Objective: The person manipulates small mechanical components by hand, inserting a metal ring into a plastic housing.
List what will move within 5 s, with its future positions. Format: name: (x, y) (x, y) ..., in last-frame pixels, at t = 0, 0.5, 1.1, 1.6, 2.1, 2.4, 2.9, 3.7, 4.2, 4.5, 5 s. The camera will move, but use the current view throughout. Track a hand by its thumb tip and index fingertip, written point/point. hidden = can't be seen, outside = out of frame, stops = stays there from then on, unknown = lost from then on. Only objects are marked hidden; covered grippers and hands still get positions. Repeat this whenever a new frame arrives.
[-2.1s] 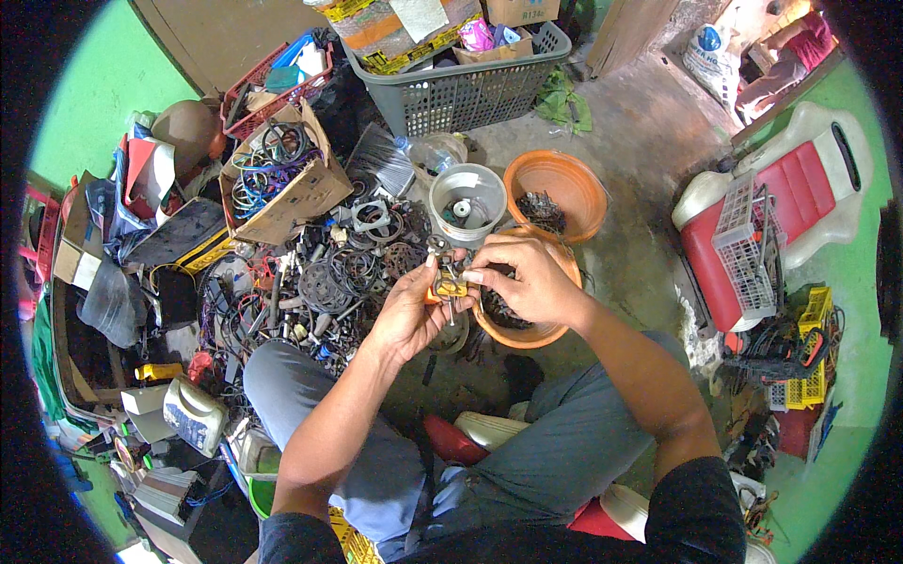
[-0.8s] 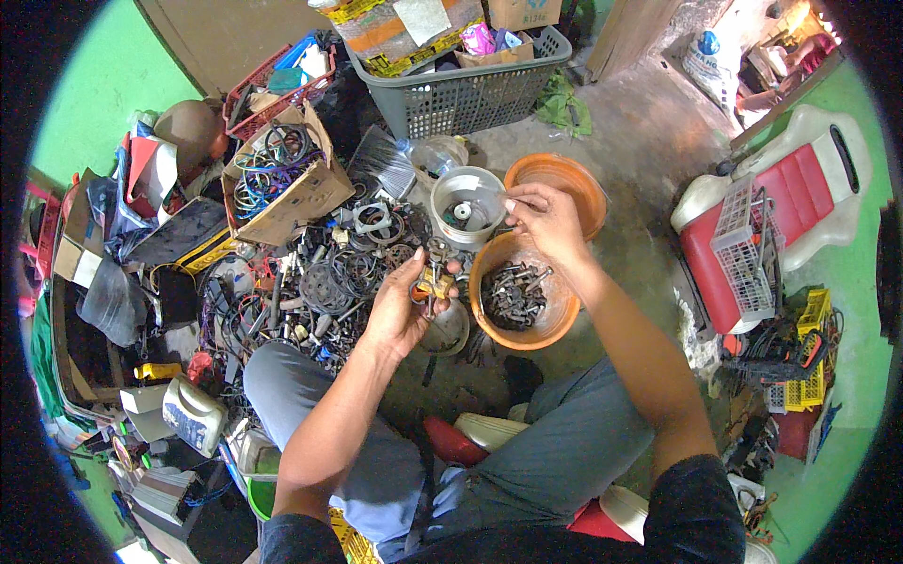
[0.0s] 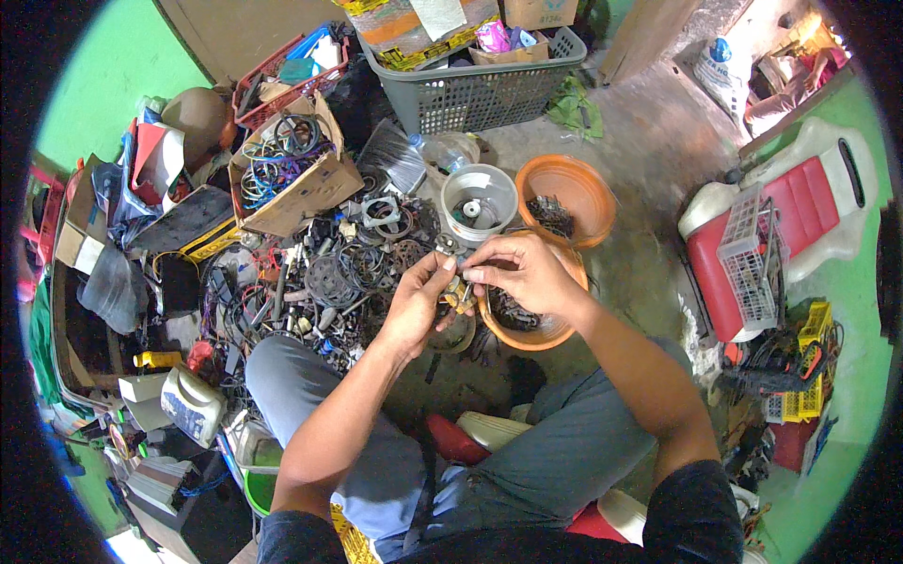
left hand: (452, 259)/(464, 270) (450, 263)/(457, 273) (448, 259)/(457, 267) (443, 259)/(458, 264) (436, 255)/(452, 259) (442, 256)/(461, 255) (453, 265)/(466, 264) (451, 264)/(462, 265) (449, 259)/(459, 258) (448, 260)/(459, 257) (436, 257)/(444, 254)
right hand: (471, 274)/(465, 270) (497, 235)/(493, 227) (495, 245)/(496, 226) (497, 243)/(497, 229) (526, 254)/(530, 251) (506, 261)/(505, 255) (491, 288)/(478, 269) (479, 286)/(482, 276) (481, 276)/(482, 268) (478, 267)/(476, 262) (513, 226)/(520, 209)

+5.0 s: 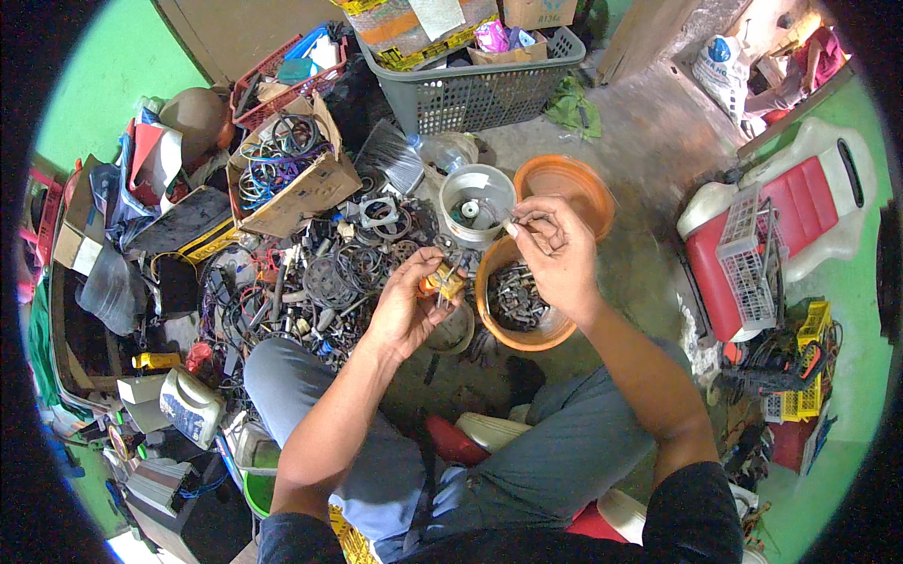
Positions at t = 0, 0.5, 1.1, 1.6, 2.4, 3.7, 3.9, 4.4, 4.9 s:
bunch of small yellow, orange and metal parts: (443, 282) (444, 277) (466, 271) (458, 271) (461, 284) (460, 283) (446, 276) stops
left hand: (434, 258)/(443, 256) (429, 258)/(445, 249) (450, 259)/(469, 239) (440, 254)/(466, 237) (442, 258)/(470, 257) (447, 257)/(466, 258) (433, 252)/(450, 255) (430, 251)/(448, 253) (426, 252)/(443, 239)
right hand: (512, 228)/(518, 210) (567, 186)/(572, 177) (582, 181)/(586, 176) (528, 216)/(531, 212) (497, 266)/(487, 252) (488, 249)/(481, 255) (541, 200)/(530, 219) (552, 195)/(547, 218) (564, 187)/(569, 186)

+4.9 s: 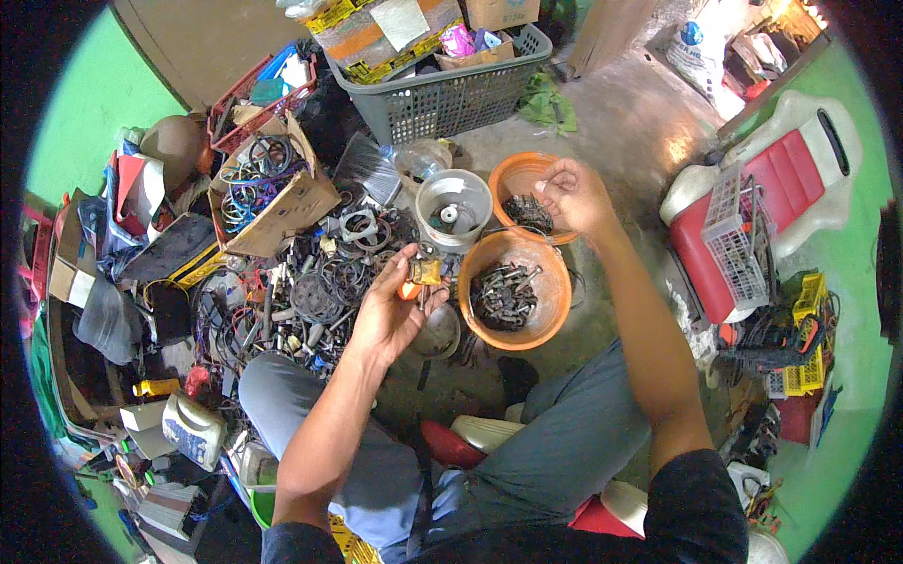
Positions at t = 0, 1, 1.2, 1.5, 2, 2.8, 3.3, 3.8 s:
bunch of small yellow, orange and metal parts: (422, 275) (427, 266) (426, 264) (424, 264) (429, 267) (414, 258) (359, 244) (396, 258)
thin metal rod: hidden (435, 285) (440, 284) (442, 276) (450, 264) (443, 257) (479, 231) (480, 236)
left hand: (402, 260)/(419, 246) (408, 260)/(425, 242) (410, 260)/(428, 242) (408, 260)/(421, 241) (414, 260)/(426, 242) (393, 257)/(406, 235) (344, 244)/(358, 228) (376, 258)/(392, 235)
right hand: (537, 184)/(543, 183) (462, 273)/(461, 261) (447, 299)/(453, 282) (449, 290)/(453, 279) (466, 261)/(470, 260) (463, 264)/(467, 260) (501, 239)/(500, 228) (488, 246)/(495, 235)

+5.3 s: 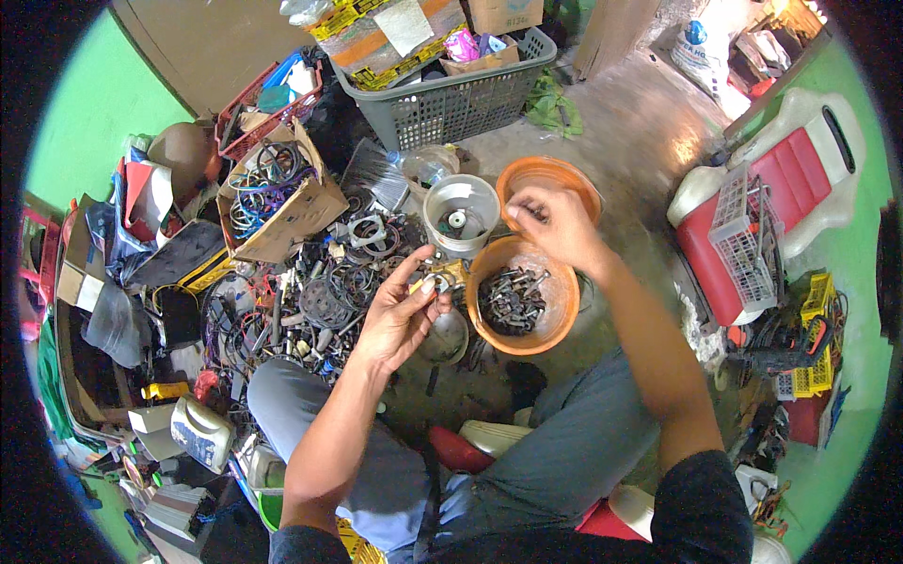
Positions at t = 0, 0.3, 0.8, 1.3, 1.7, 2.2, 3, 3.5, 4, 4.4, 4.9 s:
bunch of small yellow, orange and metal parts: (443, 278) (448, 281) (461, 301) (466, 286) (457, 281) (391, 280) (322, 213) (356, 214) (391, 194) (409, 212) (429, 213)
left hand: (430, 283)/(431, 250) (442, 287)/(441, 250) (461, 299)/(453, 286) (456, 283)/(450, 275) (449, 280)/(443, 272) (374, 272)/(377, 264) (293, 201)/(319, 191) (332, 188)/(358, 202) (372, 170)/(394, 186) (387, 190)/(410, 204) (396, 207)/(413, 213)
right hand: (517, 213)/(516, 204) (477, 267)/(472, 254) (462, 280)/(465, 275) (479, 259)/(482, 259) (512, 226)/(521, 231) (515, 155)/(520, 148) (476, 161)/(477, 154) (464, 185)/(474, 180) (464, 156)/(469, 158) (426, 215)/(423, 193) (451, 198)/(446, 196)

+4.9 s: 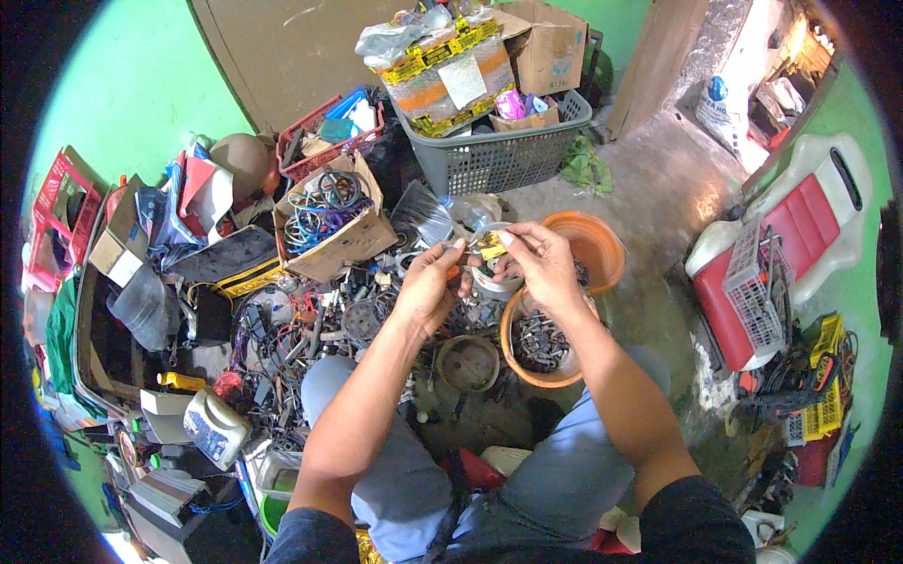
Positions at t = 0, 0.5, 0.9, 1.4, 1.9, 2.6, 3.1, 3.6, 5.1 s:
bunch of small yellow, orange and metal parts: (484, 248) (489, 245) (481, 254) (483, 259) (481, 255) (487, 246) (486, 245) (458, 236) (527, 244)
left hand: (457, 240)/(470, 247) (494, 254)/(485, 230) (493, 264)/(484, 239) (496, 269)/(488, 250) (489, 257)/(482, 246) (481, 248)/(480, 242) (475, 248)/(477, 239) (448, 238)/(453, 231) (515, 229)/(520, 234)
right hand: (504, 237)/(499, 235) (510, 238)/(508, 238) (503, 245)/(500, 232) (504, 247)/(501, 243) (505, 242)/(501, 239) (511, 242)/(508, 234) (510, 244)/(510, 234) (527, 237)/(528, 225) (591, 244)/(594, 241)

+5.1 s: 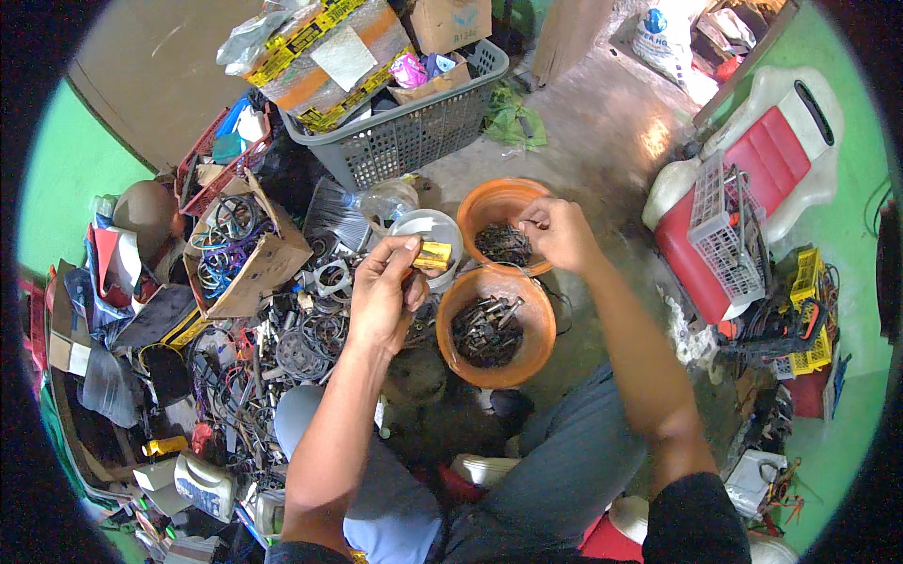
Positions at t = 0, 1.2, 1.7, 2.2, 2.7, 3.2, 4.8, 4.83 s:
bunch of small yellow, orange and metal parts: (430, 255) (412, 268) (413, 286) (420, 278) (373, 253) (375, 265) (424, 258) (426, 258)
left hand: (411, 241)/(420, 243) (430, 283)/(417, 250) (440, 298)/(424, 257) (438, 292)/(426, 254) (391, 264)/(376, 238) (399, 275)/(378, 240) (413, 264)/(409, 257) (414, 264)/(411, 257)
right hand: (521, 224)/(525, 220) (447, 271)/(438, 255) (433, 271)/(437, 265) (447, 254)/(445, 256) (501, 209)/(484, 212) (506, 200)/(494, 196) (443, 275)/(447, 267) (443, 275)/(447, 268)

